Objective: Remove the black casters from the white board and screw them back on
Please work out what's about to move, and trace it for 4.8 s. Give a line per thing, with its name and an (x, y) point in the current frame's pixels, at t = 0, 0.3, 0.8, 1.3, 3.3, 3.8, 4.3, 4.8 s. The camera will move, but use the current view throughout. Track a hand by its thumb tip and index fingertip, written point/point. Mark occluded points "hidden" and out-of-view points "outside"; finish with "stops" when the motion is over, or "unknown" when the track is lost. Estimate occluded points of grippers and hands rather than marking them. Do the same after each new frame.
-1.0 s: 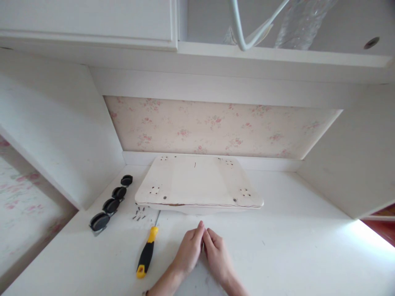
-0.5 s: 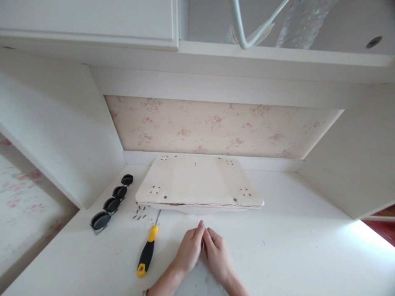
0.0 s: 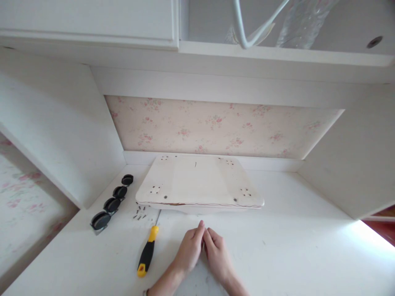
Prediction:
white board: (199, 180) (199, 180) (199, 180) (199, 180) (226, 207) (237, 224) stops
left hand: (205, 221)/(202, 243) (204, 221)/(203, 243) (205, 221)/(203, 243) (205, 222)/(202, 243) (184, 267)/(187, 244) outside/(197, 294) (88, 239)/(91, 233) (100, 228)/(97, 230)
right hand: (203, 229)/(205, 246) (203, 228)/(205, 246) (203, 229)/(204, 245) (203, 228)/(205, 245) (266, 258)/(268, 253) unknown

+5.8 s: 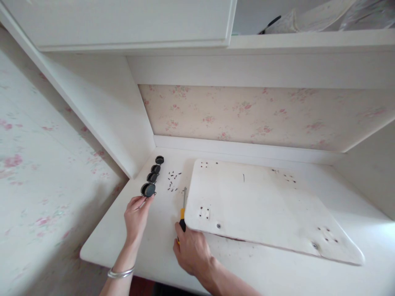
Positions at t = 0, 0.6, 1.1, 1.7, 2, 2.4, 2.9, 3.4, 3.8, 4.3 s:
yellow and black screwdriver: (183, 219) (178, 225) (178, 228) (181, 229) (181, 231) (182, 231) (182, 231) (183, 232) (184, 234) (185, 236)
black caster wheel: (148, 190) (148, 192) (156, 192) (161, 188) (160, 188) stops
left hand: (151, 196)/(150, 199) (152, 198)/(152, 201) (164, 198)/(164, 198) (167, 194)/(166, 197) (166, 194)/(166, 197) (165, 194)/(164, 197) stops
right hand: (178, 241)/(177, 226) (181, 245)/(174, 236) (182, 242)/(177, 236) (185, 241)/(180, 237) (185, 242)/(181, 240) (187, 243)/(183, 240) (187, 243)/(184, 240) (189, 244)/(184, 241) (190, 248)/(186, 244) (190, 249)/(186, 245)

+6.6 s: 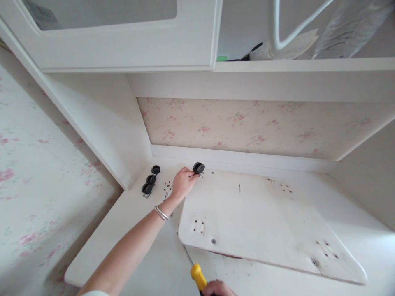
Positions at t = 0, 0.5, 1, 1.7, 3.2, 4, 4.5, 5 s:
yellow and black screwdriver: hidden hidden (253, 231) (215, 193) (214, 190) (218, 190) (220, 188) (231, 169)
left hand: (197, 175)/(199, 178) (203, 175)/(200, 179) (191, 176)/(197, 175) (192, 180)/(200, 178) stops

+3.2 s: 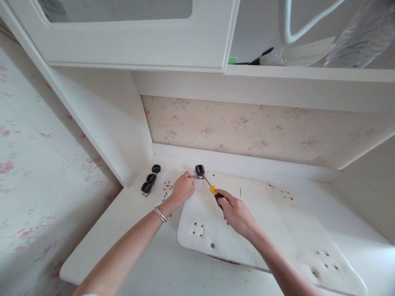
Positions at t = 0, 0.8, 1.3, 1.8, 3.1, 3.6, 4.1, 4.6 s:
yellow and black screwdriver: (215, 193) (219, 194) (222, 191) (234, 173) (214, 162) (213, 162) (212, 163) (215, 162)
right hand: (223, 198)/(214, 192) (227, 196)/(217, 192) (230, 192)/(220, 191) (232, 170)/(233, 179) (213, 159)/(216, 169) (213, 158)/(216, 168) (211, 159)/(215, 170) (212, 156)/(218, 168)

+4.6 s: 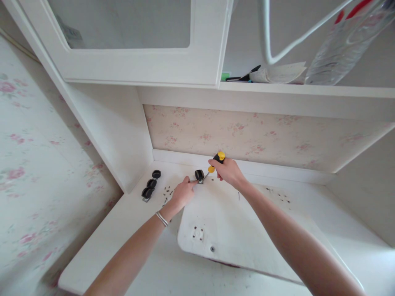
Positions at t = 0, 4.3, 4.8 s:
yellow and black screwdriver: (214, 166) (245, 205) (221, 171)
left hand: (190, 188)/(197, 183) (189, 202)/(191, 205) (194, 182)/(192, 183)
right hand: (211, 161)/(216, 172) (247, 226)/(245, 211) (222, 168)/(221, 174)

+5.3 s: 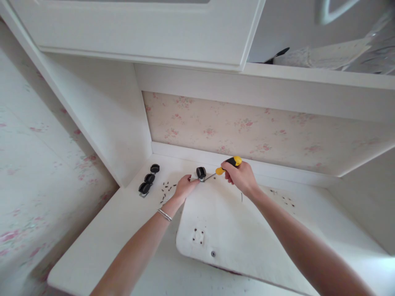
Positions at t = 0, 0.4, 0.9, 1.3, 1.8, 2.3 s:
yellow and black screwdriver: (223, 169) (220, 165) (212, 161) stops
right hand: (224, 165)/(224, 173) (220, 161)/(222, 172) (209, 156)/(215, 165) (207, 154)/(211, 141) (209, 147)/(212, 147) (209, 149)/(212, 146)

